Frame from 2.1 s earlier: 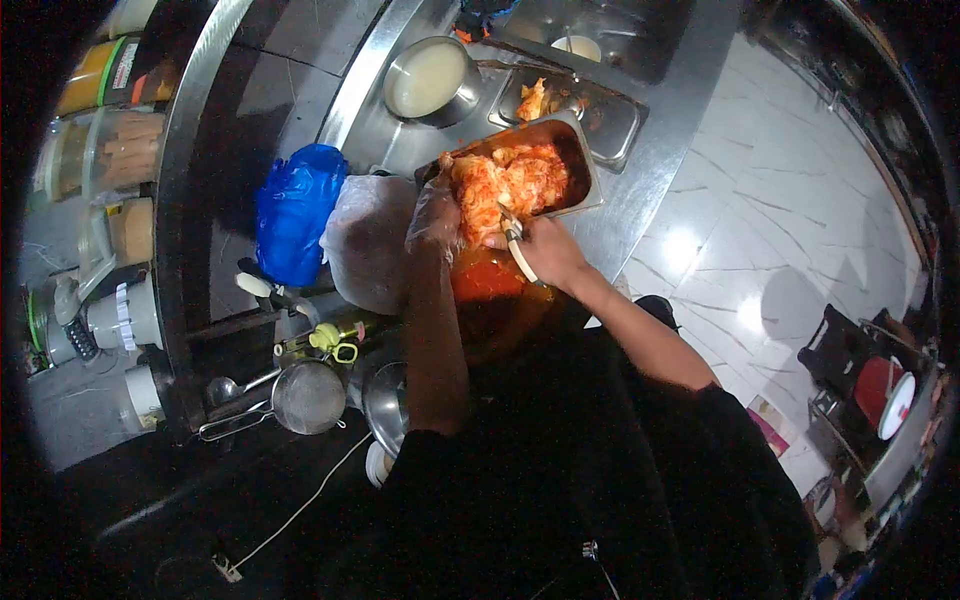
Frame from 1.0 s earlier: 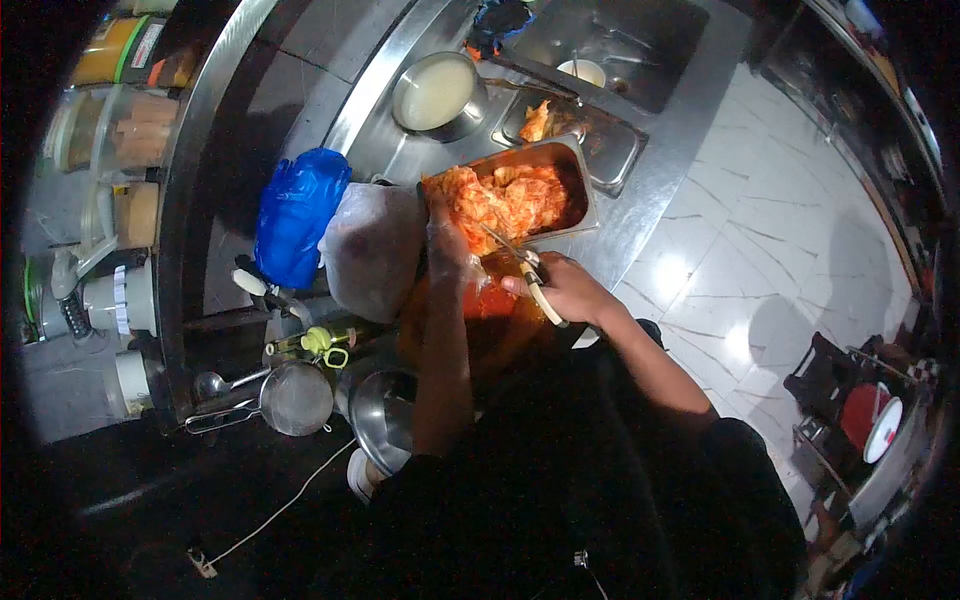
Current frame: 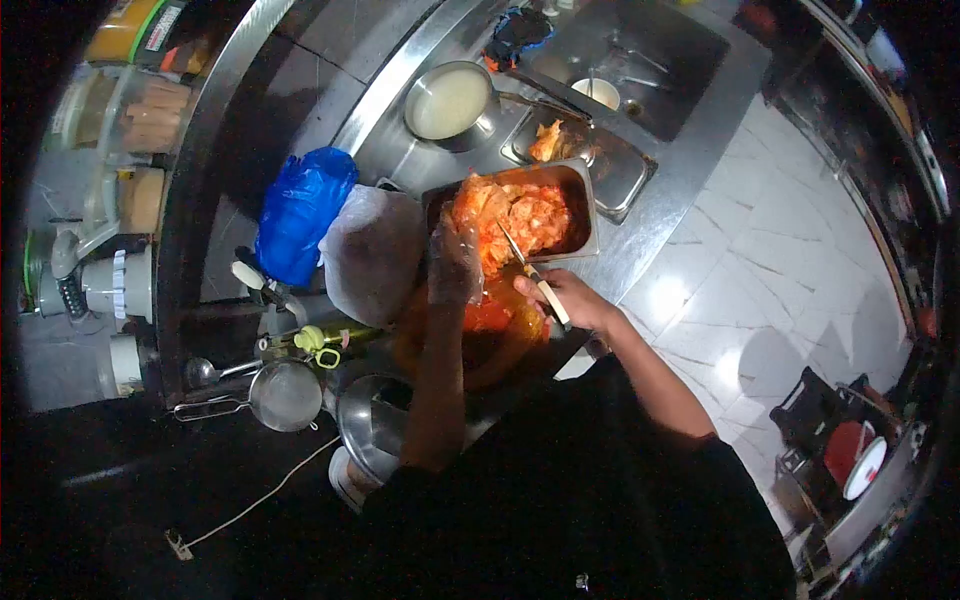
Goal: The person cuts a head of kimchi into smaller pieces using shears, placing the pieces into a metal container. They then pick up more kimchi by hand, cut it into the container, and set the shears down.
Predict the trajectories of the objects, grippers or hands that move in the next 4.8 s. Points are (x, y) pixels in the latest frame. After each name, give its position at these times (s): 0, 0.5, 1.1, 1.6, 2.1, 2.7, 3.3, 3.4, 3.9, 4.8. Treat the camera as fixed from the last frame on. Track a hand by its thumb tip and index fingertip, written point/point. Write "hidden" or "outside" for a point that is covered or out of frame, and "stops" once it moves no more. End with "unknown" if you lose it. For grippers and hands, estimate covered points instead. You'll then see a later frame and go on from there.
kitchen shears with cream handles: (530, 270) (529, 293) (512, 285) (513, 278) (519, 319) (511, 304) (516, 288) (518, 286) (516, 295) (512, 285)
head of kimchi: (480, 214) (462, 215) (474, 231) (475, 218) (443, 218) (450, 215) (456, 216) (453, 215) (450, 211) (458, 216)
left hand: (472, 224)/(458, 211) (455, 227)/(437, 212) (482, 244)/(462, 220) (451, 217)/(457, 207) (393, 203)/(423, 179) (410, 211)/(437, 184) (414, 211)/(440, 185) (410, 211)/(436, 184) (406, 205)/(433, 181) (421, 208)/(452, 188)
right hand: (513, 284)/(539, 306) (518, 308)/(538, 328) (495, 288)/(521, 324) (499, 292)/(526, 319) (492, 332)/(521, 337) (489, 313)/(516, 339) (499, 299)/(522, 327) (503, 297)/(525, 324) (501, 307)/(516, 328) (498, 299)/(523, 326)

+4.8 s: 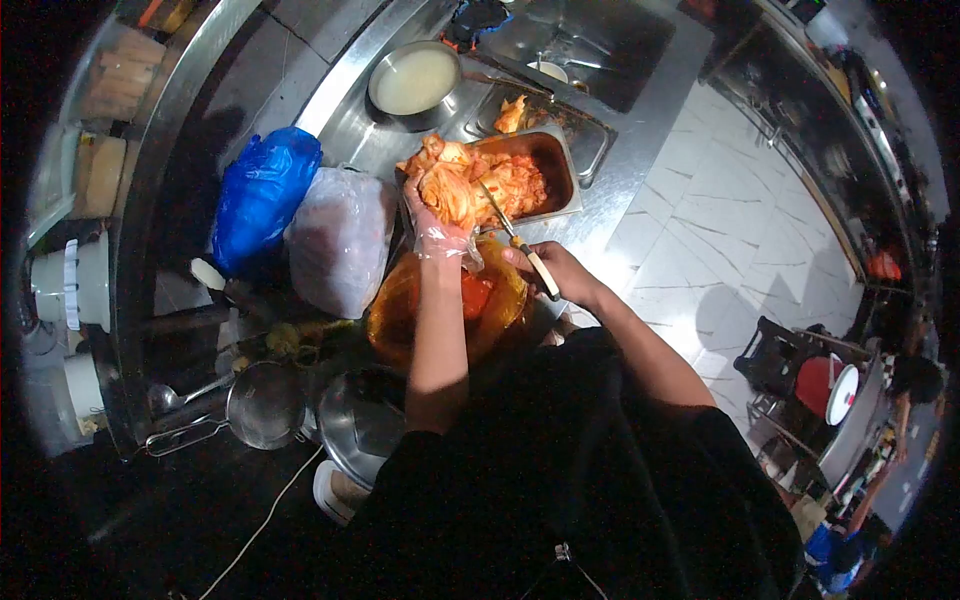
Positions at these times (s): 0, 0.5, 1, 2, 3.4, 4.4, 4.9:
kitchen shears with cream handles: (516, 240) (522, 241) (529, 240) (533, 192) (504, 245) (511, 242) (510, 239)
head of kimchi: (449, 180) (451, 185) (448, 185) (448, 180) (460, 199) (464, 202) (455, 202)
left hand: (412, 172)/(439, 154) (421, 171)/(448, 157) (417, 171)/(445, 155) (429, 164)/(429, 163) (461, 204)/(457, 183) (453, 219)/(454, 187) (454, 195)/(459, 183)
right hand: (506, 254)/(528, 280) (513, 253)/(542, 280) (520, 258)/(548, 276) (533, 229)/(563, 197) (490, 260)/(519, 278) (498, 249)/(515, 272) (505, 251)/(524, 279)

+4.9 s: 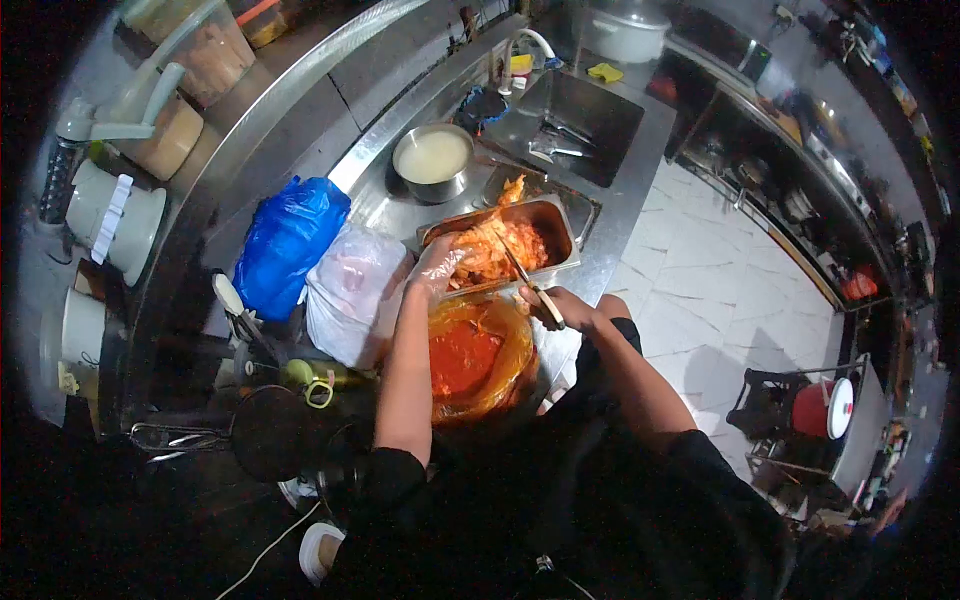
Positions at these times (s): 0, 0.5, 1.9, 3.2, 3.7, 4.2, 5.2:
kitchen shears with cream handles: (526, 279) (526, 275) (511, 291) (516, 283) (521, 283) (532, 262) (521, 277)
left hand: (476, 246)/(479, 238) (474, 255)/(481, 249) (472, 257)/(466, 246) (472, 267)/(468, 244) (465, 271)/(466, 246) (467, 259)/(467, 243) (460, 247)/(470, 234)
right hand: (524, 286)/(538, 318) (521, 277)/(535, 307) (501, 302)/(515, 320) (502, 293)/(517, 303) (507, 297)/(528, 298) (518, 274)/(534, 289) (511, 291)/(538, 294)

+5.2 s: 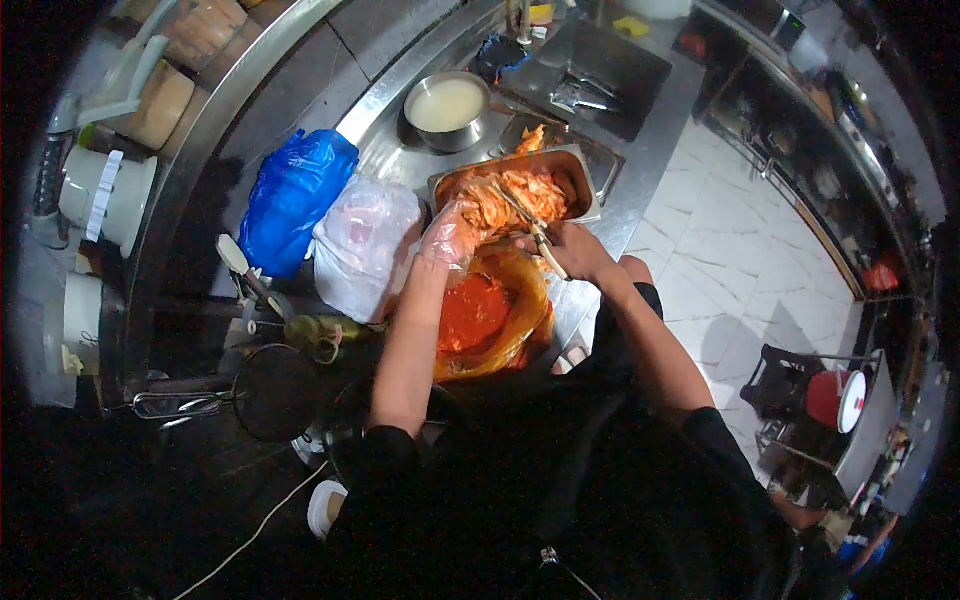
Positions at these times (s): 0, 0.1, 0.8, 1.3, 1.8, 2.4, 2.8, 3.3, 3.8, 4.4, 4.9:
kitchen shears with cream handles: (535, 229) (538, 231) (530, 245) (526, 243) (523, 245) (518, 246) (528, 247) (530, 237) (520, 240) (512, 241) (512, 236)
head of kimchi: (480, 204) (480, 202) (478, 196) (477, 199) (479, 206) (487, 212) (459, 200) (465, 208) (469, 198) (474, 197) (473, 191)
left hand: (471, 198)/(483, 183) (470, 195)/(478, 179) (473, 191)/(472, 178) (478, 193)/(476, 181) (483, 203)/(483, 189) (485, 213)/(488, 200) (466, 205)/(457, 185) (481, 216)/(480, 188) (483, 204)/(476, 191) (486, 210)/(475, 201) (483, 207)/(481, 205)
right hand: (524, 244)/(554, 248) (524, 247)/(549, 249) (515, 260)/(540, 265) (510, 254)/(534, 267) (507, 250)/(524, 261) (500, 251)/(524, 272) (512, 256)/(543, 274) (521, 255)/(559, 232) (507, 251)/(540, 251) (496, 251)/(522, 267) (497, 246)/(520, 260)

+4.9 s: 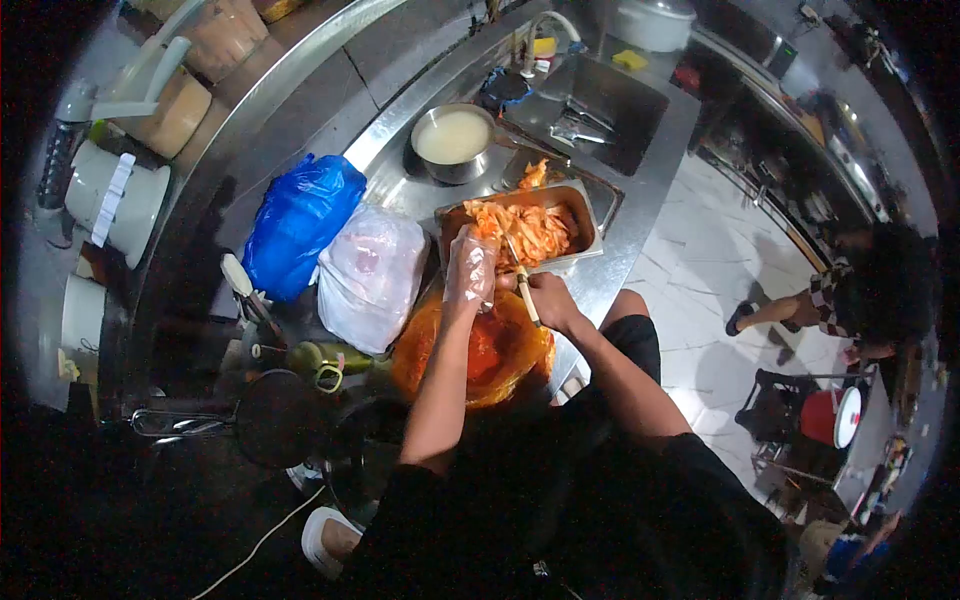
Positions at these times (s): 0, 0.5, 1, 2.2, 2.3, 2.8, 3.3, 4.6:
left hand: (493, 241)/(490, 239) (482, 239)/(471, 236) (496, 249)/(490, 236) (503, 251)/(498, 243) (505, 248)/(498, 240) (489, 243)/(480, 234) (490, 250)/(481, 237) (484, 234)/(474, 233)
right hand: (505, 279)/(526, 293) (506, 288)/(532, 298) (512, 284)/(534, 305) (514, 290)/(538, 315) (515, 288)/(538, 315) (519, 282)/(535, 305) (524, 285)/(549, 290) (515, 296)/(528, 302)

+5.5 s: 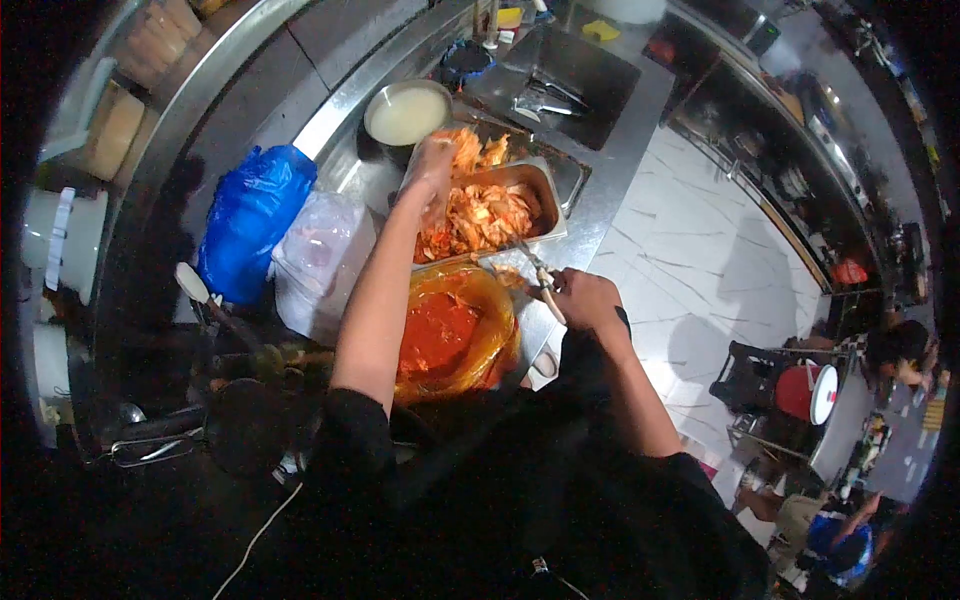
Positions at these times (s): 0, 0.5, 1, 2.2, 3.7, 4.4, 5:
kitchen shears with cream handles: (540, 271) (544, 242) (444, 167) (431, 146) (403, 234) (451, 182) (470, 191)
left hand: (455, 146)/(446, 143) (396, 201)/(379, 189) (392, 238)/(368, 217) (400, 238)/(392, 229) (402, 245)/(401, 239) (456, 213)/(442, 195) (423, 187)/(425, 167)
right hand: (539, 288)/(565, 290) (563, 264)/(571, 249) (485, 200)/(479, 182) (451, 195)/(444, 180) (418, 242)/(410, 237) (477, 190)/(494, 183) (531, 186)/(525, 175)

